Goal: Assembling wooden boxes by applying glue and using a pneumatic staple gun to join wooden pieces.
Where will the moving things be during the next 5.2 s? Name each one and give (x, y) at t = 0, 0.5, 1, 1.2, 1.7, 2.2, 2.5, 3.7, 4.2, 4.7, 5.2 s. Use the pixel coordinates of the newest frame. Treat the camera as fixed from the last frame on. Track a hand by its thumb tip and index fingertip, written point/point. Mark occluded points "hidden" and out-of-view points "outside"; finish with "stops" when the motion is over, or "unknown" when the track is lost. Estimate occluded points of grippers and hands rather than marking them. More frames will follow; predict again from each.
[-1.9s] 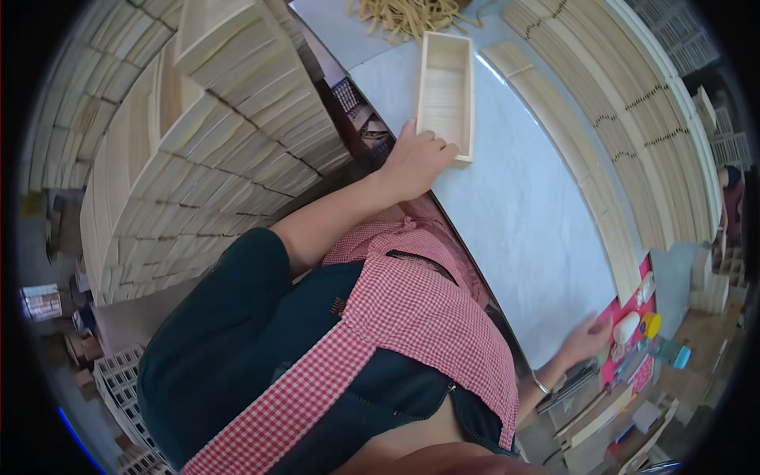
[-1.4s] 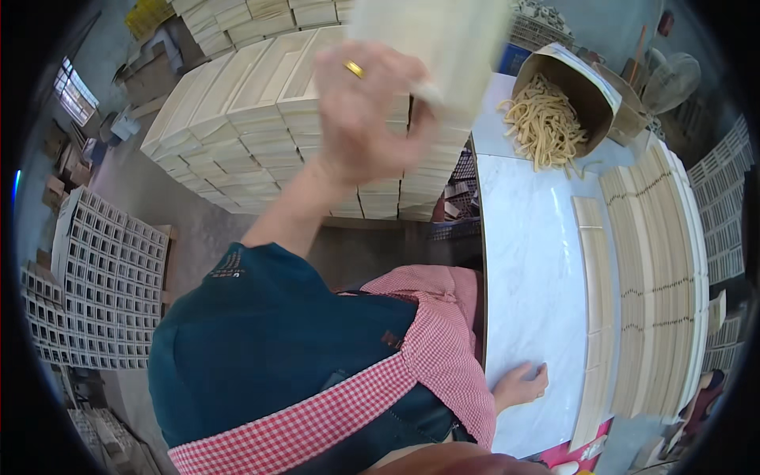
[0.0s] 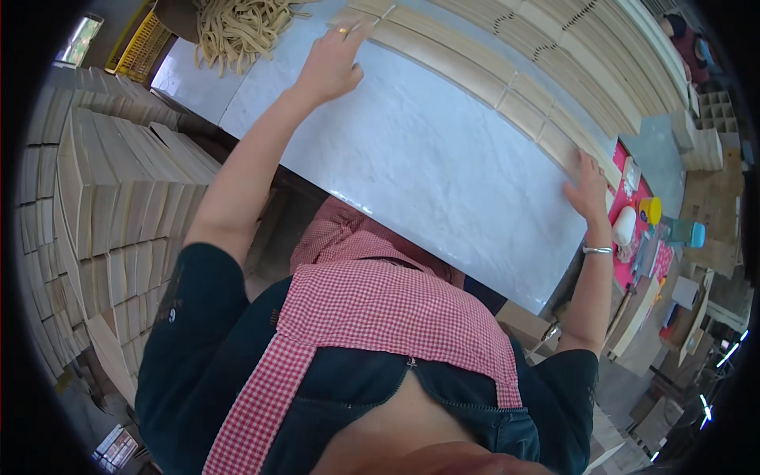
foldable wooden frame strip: (481, 83) (493, 76) (480, 107) (437, 147) (426, 154) (422, 155) (419, 151) (404, 155) (419, 159) (417, 163) (444, 152)
tan rubber band: hidden hidden hidden hidden hidden hidden hidden outside (415, 80) (374, 104) (400, 126)
left hand: (353, 62)/(370, 27) (337, 54)/(349, 45) (361, 99)/(371, 91) (371, 110)/(374, 105) (382, 107)/(378, 104) (361, 168)/(363, 102) (362, 171)/(364, 104) (360, 184)/(370, 121) (360, 180)/(370, 109) (361, 176)/(357, 90) (364, 173)/(372, 104)
right hand: (569, 178)/(574, 156) (593, 175)/(597, 169) (492, 186)/(491, 173) (456, 183)/(464, 175) (434, 182)/(452, 180) (418, 182)/(423, 168) (369, 182)/(349, 165) outside (426, 54)/(434, 53) (379, 125)/(384, 121) (358, 175)/(362, 162)

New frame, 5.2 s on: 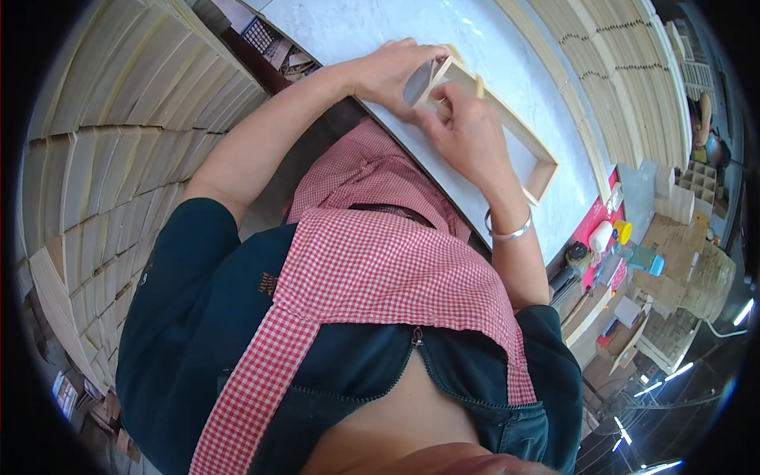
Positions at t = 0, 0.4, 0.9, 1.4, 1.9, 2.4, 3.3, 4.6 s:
foldable wooden frame strip: (505, 125) (486, 131) (481, 131) (478, 127) (480, 130) (492, 136) (500, 142) (493, 119)
tan rubber band: (477, 85) (476, 122) hidden hidden hidden hidden hidden hidden
white glue bottle with red nozzle: (601, 236) (601, 236) (601, 236) (601, 236) (601, 236) (601, 236) (601, 236) (509, 163)
left hand: (411, 115)/(447, 54) (414, 113)/(442, 63) (398, 112)/(439, 53) (393, 111)/(420, 67) (407, 104)/(407, 98) (408, 94)/(411, 83) (424, 97)/(431, 73) (434, 113)/(438, 92)
right hand: (426, 116)/(430, 105) (480, 187)/(479, 184) (538, 191)/(546, 171) (496, 129)/(520, 111) (495, 128)/(518, 109) (557, 203)/(554, 191) (535, 207)/(541, 192) (511, 177)/(540, 164)

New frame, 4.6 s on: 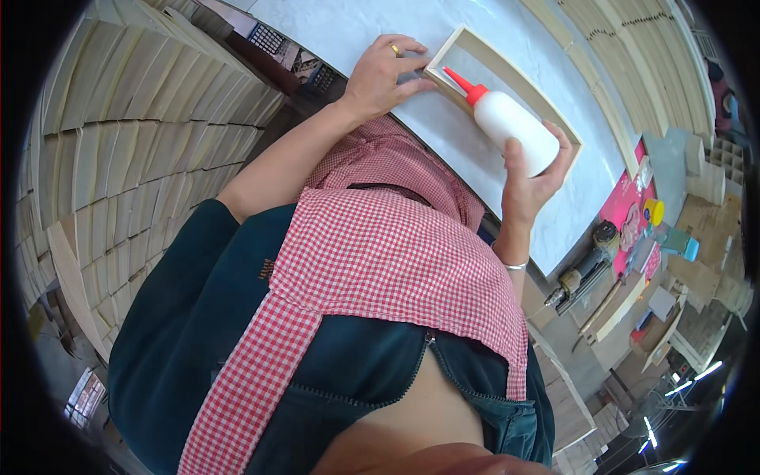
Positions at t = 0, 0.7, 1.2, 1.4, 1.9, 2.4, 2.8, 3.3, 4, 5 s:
foldable wooden frame strip: (493, 83) (494, 84) (485, 97) (486, 96) (493, 101) (498, 104) (499, 105) (501, 103) (507, 102) (499, 103)
white glue bottle with red nozzle: (513, 127) (507, 105) (522, 83) (537, 98) (577, 159) (595, 199) (590, 218) (571, 236) (502, 140) (570, 243)
right hand: (513, 139)/(546, 125) (493, 113)/(540, 95) (509, 88)/(555, 78) (522, 103)/(567, 95) (565, 160)/(604, 165) (586, 198)/(616, 210) (581, 216)/(611, 227) (559, 235)/(591, 240) (486, 145)/(536, 133) (561, 243)/(591, 252)

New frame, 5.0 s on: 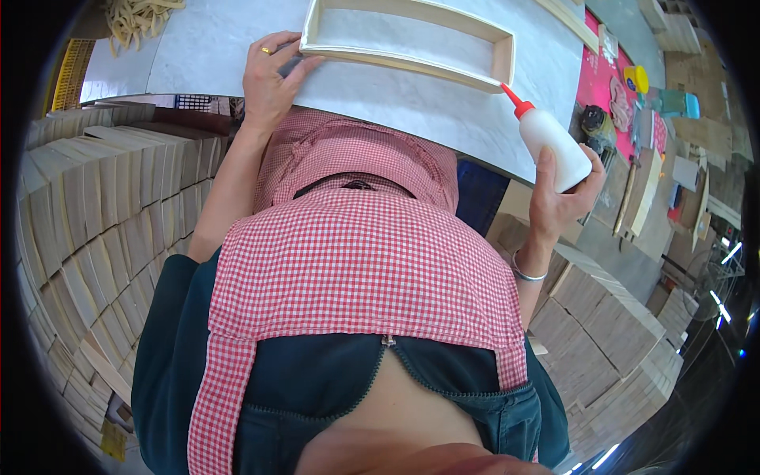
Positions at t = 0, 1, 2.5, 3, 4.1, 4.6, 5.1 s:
foldable wooden frame strip: (410, 38) (410, 43) (395, 45) (395, 45) (409, 72) (391, 69) (397, 73)
white glue bottle with red nozzle: (552, 146) (608, 75) stops
flat rectangular wooden panel: hidden hidden (660, 196) (644, 187) (392, 34) (398, 32) (416, 35)
left hand: (318, 59)/(311, 40) (300, 43)/(310, 41) (258, 42)/(262, 28) (218, 64)/(218, 53) (309, 60)/(303, 41) (304, 56)/(296, 47) (295, 59)/(289, 50)
right hand: (542, 150)/(581, 147) (567, 53)/(556, 54) (634, 129)/(645, 129) (624, 210)/(624, 226) (491, 91)/(502, 27) (482, 82)/(486, 26) (510, 91)/(526, 60)

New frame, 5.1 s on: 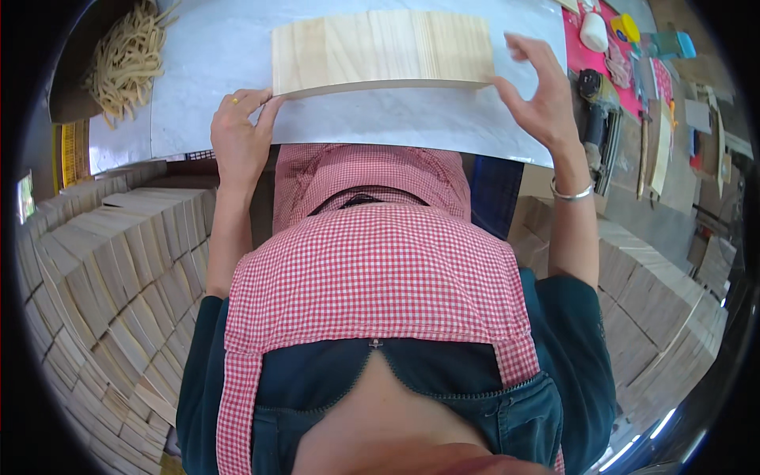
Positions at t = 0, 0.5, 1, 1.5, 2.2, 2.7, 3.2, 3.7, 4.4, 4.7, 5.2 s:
foldable wooden frame strip: (382, 85) (380, 87) (440, 89) hidden hidden (315, 94) (320, 97) hidden hidden hidden hidden
flat rectangular wooden panel: (382, 50) (393, 49) (436, 48) (358, 40) (359, 50) (364, 51) (368, 52) (372, 54) (379, 60) stops
yellow pneumatic staple gun: (597, 113) (597, 113) (597, 113) (597, 113) (596, 112) (617, 122) (570, 125) (570, 99) (566, 76) (561, 46) (557, 36)
left hand: (278, 100)/(270, 92) (272, 103)/(267, 94) (431, 88)/(418, 53) (444, 89)/(438, 55) (468, 84)/(449, 53) (482, 83)/(471, 43) (475, 86)/(466, 54) (482, 80)/(476, 45) (479, 80)/(475, 44) (473, 81)/(471, 39) (472, 84)/(468, 40)
right hand: (493, 80)/(501, 45) (493, 90)/(495, 90) (492, 41)/(492, 37) (478, 36)/(479, 35) (581, 131)/(602, 129) (601, 125)/(610, 134) (553, 147)/(560, 155) (554, 116)/(561, 132) (557, 91)/(565, 103) (551, 62)/(563, 79) (553, 51)/(572, 76)

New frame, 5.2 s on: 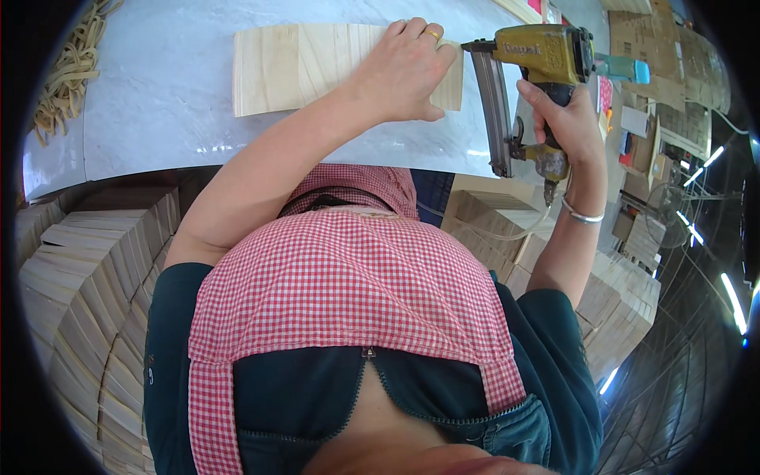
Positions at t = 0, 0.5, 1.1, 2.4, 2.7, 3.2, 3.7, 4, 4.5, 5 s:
flat rectangular wooden panel: (332, 65) (368, 63) (393, 67) stops
yellow pneumatic staple gun: (532, 76) (543, 122) (528, 176) (533, 155) (544, 156) (533, 153) stops
strip of metal staples: hidden hidden hidden hidden hidden (576, 94) (521, 129) (518, 125) (518, 123) hidden
left hand: (431, 100)/(437, 58) (296, 101)/(301, 59) (475, 209)/(474, 199) (467, 203)/(467, 184) (462, 204)/(465, 187) (449, 209)/(447, 187) (451, 206)/(457, 183) (450, 209)/(454, 183) (451, 209)/(452, 183) (450, 223)/(451, 179)
right hand: (522, 87)/(535, 111) (530, 129)/(533, 141) (504, 183)/(503, 180) (542, 144)/(527, 160) (582, 127)/(575, 133) (570, 103)/(571, 109) (521, 145)/(526, 135) (516, 141)/(520, 132) (510, 138)/(515, 131) (521, 137)/(530, 131)

